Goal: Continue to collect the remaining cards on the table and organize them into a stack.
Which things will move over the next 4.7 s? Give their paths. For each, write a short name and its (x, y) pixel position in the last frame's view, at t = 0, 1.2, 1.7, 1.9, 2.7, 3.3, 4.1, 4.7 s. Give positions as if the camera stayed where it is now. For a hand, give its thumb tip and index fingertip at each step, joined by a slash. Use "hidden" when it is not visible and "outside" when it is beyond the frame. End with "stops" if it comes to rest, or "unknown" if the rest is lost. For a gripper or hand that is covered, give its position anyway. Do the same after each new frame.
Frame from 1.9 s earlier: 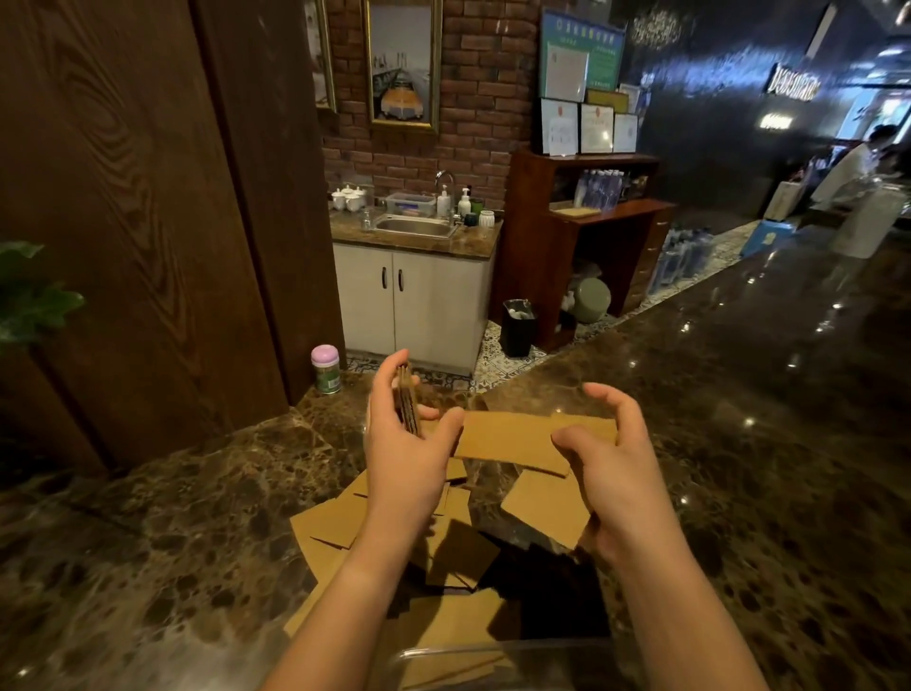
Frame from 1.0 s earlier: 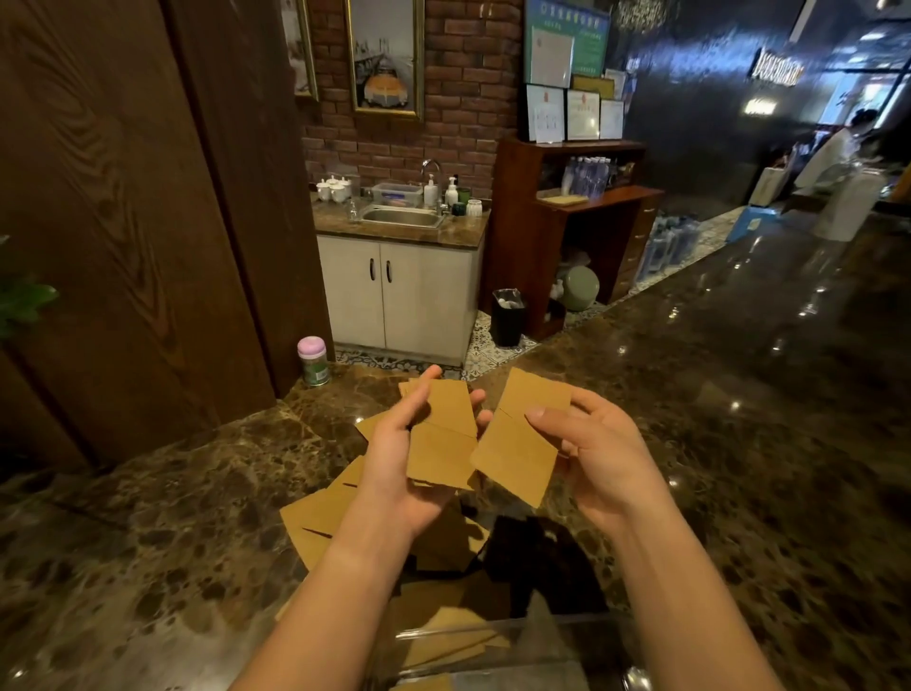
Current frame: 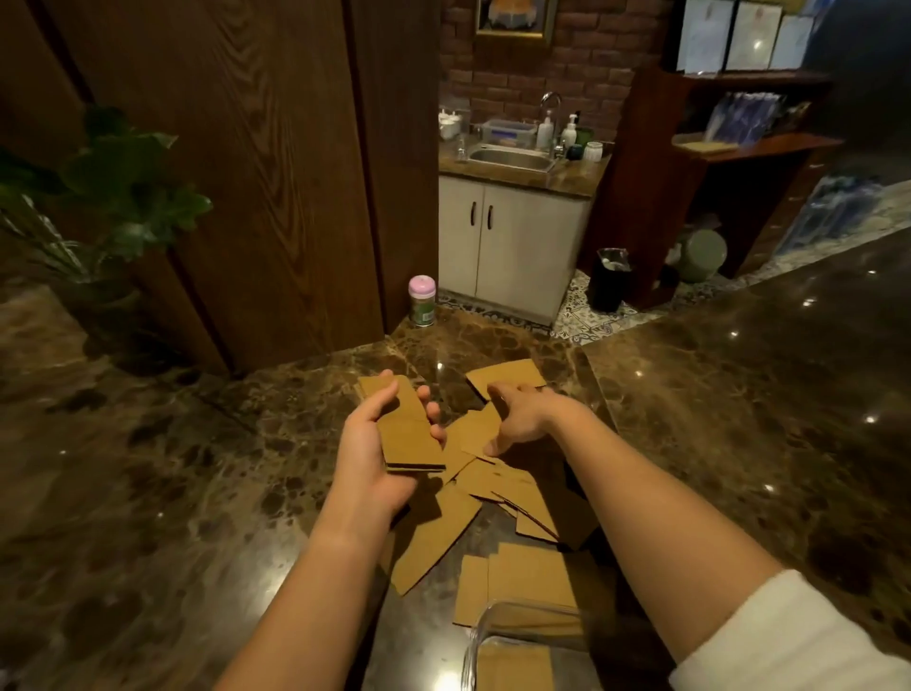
stack of brown cards: (406, 425) (428, 436) (486, 427) (520, 391) (556, 393) (522, 410) (459, 413) (460, 411)
pair of brown cards: hidden (535, 428) (596, 387) (617, 394) (675, 411) (607, 444) hidden hidden
left hand: (404, 382)/(400, 367) (433, 394)/(439, 394) (499, 386)/(495, 366) (560, 394)/(538, 328) (571, 370)/(560, 302) (517, 339)/(544, 344) (449, 362)/(481, 372) (446, 360)/(459, 337)
right hand: (484, 451)/(495, 387) (561, 459)/(526, 386) (603, 373)/(592, 355) (626, 382)/(611, 361) (667, 393)/(657, 358) (604, 467)/(608, 460) (550, 508)/(559, 455) (508, 514)/(553, 438)

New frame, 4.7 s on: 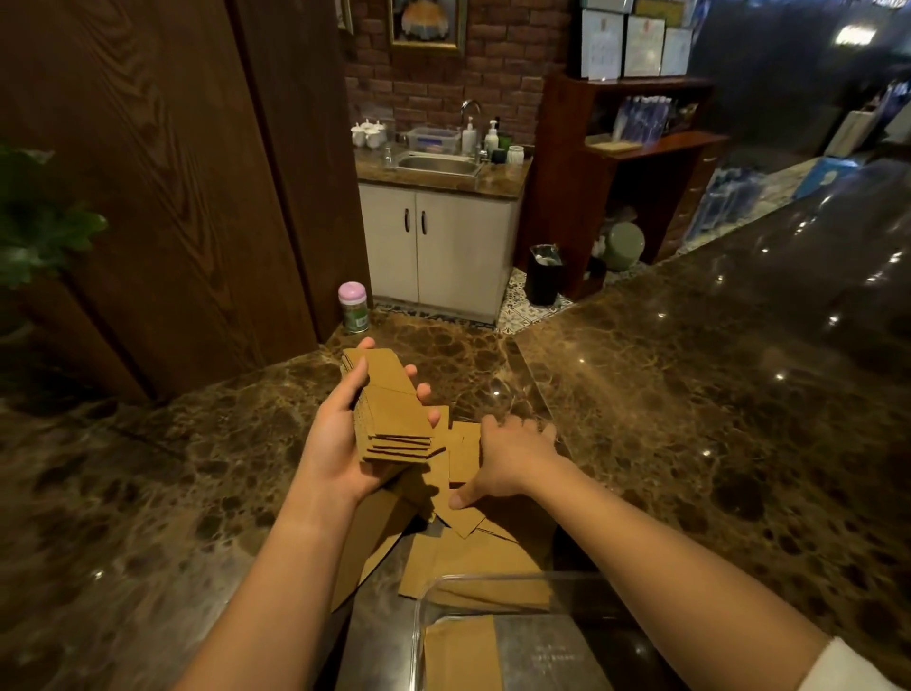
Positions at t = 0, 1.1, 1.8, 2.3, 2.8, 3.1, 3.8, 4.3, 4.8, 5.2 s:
stack of brown cards: (390, 405) (432, 407) (424, 379) (441, 389) (480, 452) (446, 408) (448, 396) (461, 396) (446, 388) (448, 397)
small bunch of brown cards: (464, 470) (580, 362) (555, 342) (541, 380) (527, 348) (557, 357) (533, 352) (535, 378) (555, 366) (548, 349)
left hand: (370, 356)/(383, 334) (429, 360)/(428, 341) (446, 372)/(418, 302) (460, 386)/(463, 313) (512, 409)/(543, 403) (457, 395)/(464, 333) (425, 325)/(446, 321) (475, 351)/(477, 335) (455, 372)/(455, 306) (436, 330)/(462, 330)
right hand: (450, 499)/(489, 423) (579, 339)/(599, 330) (581, 327)/(577, 331) (536, 372)/(522, 368) (524, 341)/(518, 333) (556, 344)/(549, 321) (541, 348)/(539, 321) (538, 398)/(503, 388) (556, 348)/(553, 320) (549, 367)/(568, 341)

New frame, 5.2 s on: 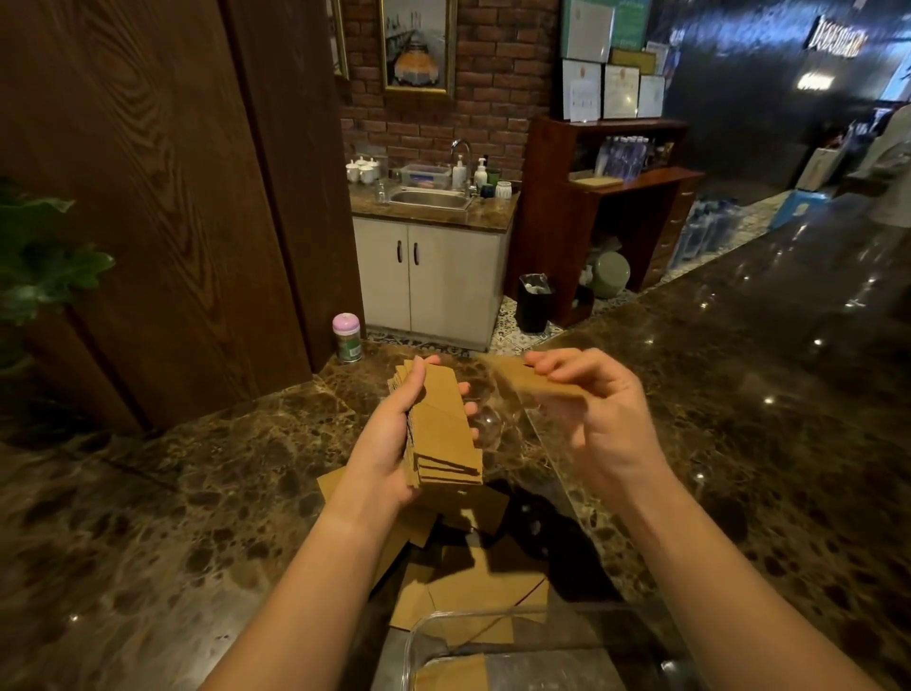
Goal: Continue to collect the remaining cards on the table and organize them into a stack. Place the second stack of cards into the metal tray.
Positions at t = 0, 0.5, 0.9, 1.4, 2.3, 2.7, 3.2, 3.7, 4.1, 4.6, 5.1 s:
stack of brown cards: (438, 425) (434, 417) (411, 421) (356, 441) (417, 424) (447, 427) (526, 409) (519, 474) (522, 475) (549, 407) (555, 599)
left hand: (426, 360)/(451, 360) (435, 376)/(468, 380) (381, 365)/(410, 356) (312, 389)/(335, 386) (402, 379)/(423, 346) (450, 401)/(430, 354) (517, 392)/(492, 347) (494, 439)/(504, 451) (481, 437)/(501, 437) (524, 382)/(494, 337) (564, 605)/(534, 494)
right hand: (532, 394)/(548, 370) (460, 477)/(425, 413) (405, 462)/(397, 412) (443, 534)/(471, 463) (457, 406)/(453, 394) (450, 422)/(492, 382) (535, 445)/(556, 406) (515, 489)/(530, 447) (514, 490)/(529, 437) (557, 429)/(568, 386) (572, 659)/(556, 571)

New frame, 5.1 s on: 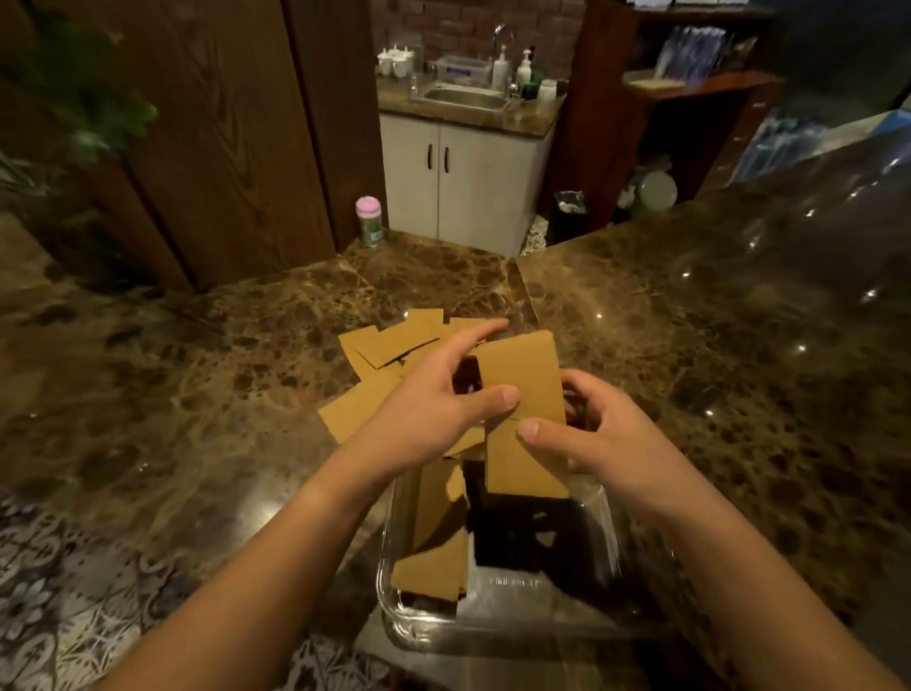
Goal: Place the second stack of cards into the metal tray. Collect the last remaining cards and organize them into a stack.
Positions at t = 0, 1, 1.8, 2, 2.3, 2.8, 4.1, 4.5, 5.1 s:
stack of brown cards: (522, 413) (499, 493) stops
stack of brown cards: (475, 420) (475, 420) (476, 403) (500, 372) (494, 302) (478, 228) (504, 236) (501, 241) (494, 251)
left hand: (519, 390)/(509, 315) (416, 410)/(412, 374) (422, 308)/(432, 306) (422, 301)/(432, 298) (461, 261)/(476, 267) (448, 200)/(474, 196) (513, 226)/(496, 167) (522, 234)/(495, 177) (510, 235)/(499, 178)
right hand: (519, 422)/(519, 374) (480, 493)/(517, 514) (480, 404)/(492, 385) (509, 359)/(507, 349) (514, 301)/(510, 291) (550, 271)/(539, 252) (593, 231)/(573, 214) (570, 239)/(560, 217) (588, 265)/(564, 256)

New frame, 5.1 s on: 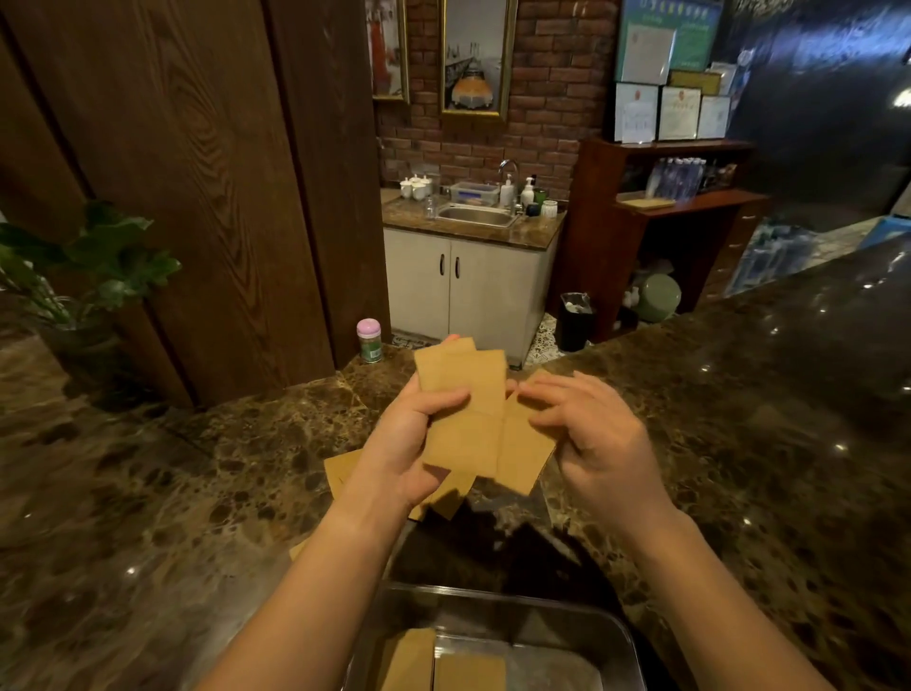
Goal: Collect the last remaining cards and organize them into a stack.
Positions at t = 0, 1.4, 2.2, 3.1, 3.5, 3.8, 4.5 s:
stack of brown cards: (460, 407) (321, 461) (415, 405) (385, 448) (308, 514) (261, 524) (276, 476)
pair of brown cards: hidden hidden hidden hidden (364, 468) (364, 468) (386, 423)
left hand: (473, 394)/(466, 337) (324, 432)/(317, 413) (448, 405)/(430, 350) (384, 397)/(393, 372) (298, 450)/(318, 455) (263, 480)/(275, 477) (274, 441)/(275, 423)
right hand: (551, 424)/(526, 416) (382, 474)/(459, 459) (485, 420)/(486, 398) (433, 457)/(434, 412) (378, 440)/(401, 428) (367, 462)/(416, 473) (392, 425)/(393, 414)

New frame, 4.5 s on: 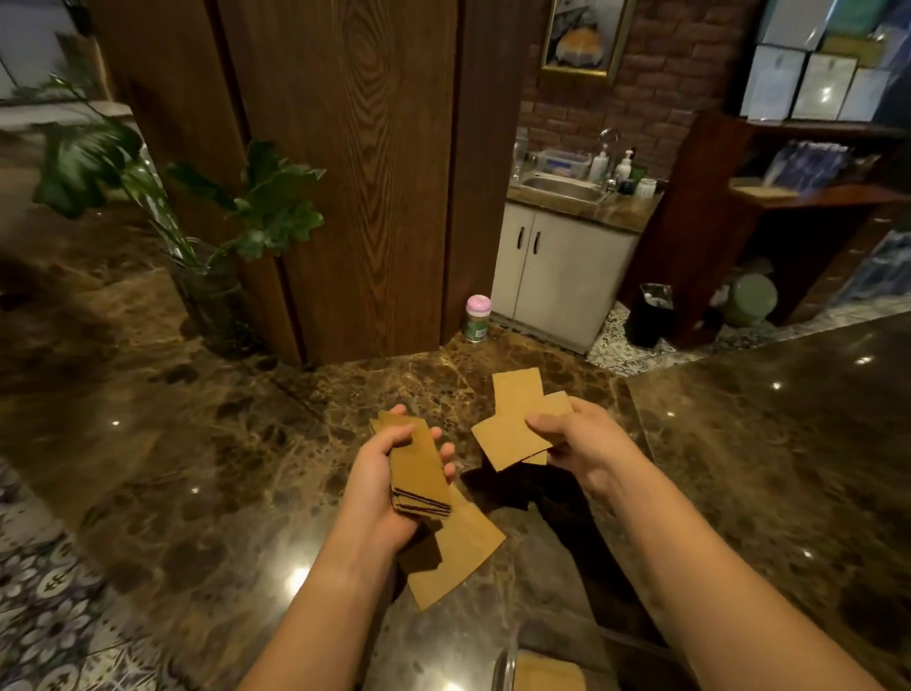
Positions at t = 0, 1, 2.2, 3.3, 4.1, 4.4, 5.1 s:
stack of brown cards: (414, 464) (651, 459) (647, 488) (318, 560) (566, 441) (685, 454) (692, 484)
pair of brown cards: (521, 420) (817, 498) (744, 507) hidden hidden hidden hidden
left hand: (418, 427)/(412, 405) (667, 406)/(667, 360) (655, 403)/(673, 393) (316, 512)/(317, 480) (604, 444)/(577, 352) (725, 469)/(692, 352) (741, 487)/(752, 411)
right hand: (530, 424)/(528, 411) (849, 472)/(844, 413) (781, 482)/(809, 491) (413, 561)/(446, 464) (656, 384)/(629, 380) outside (811, 511)/(775, 428)

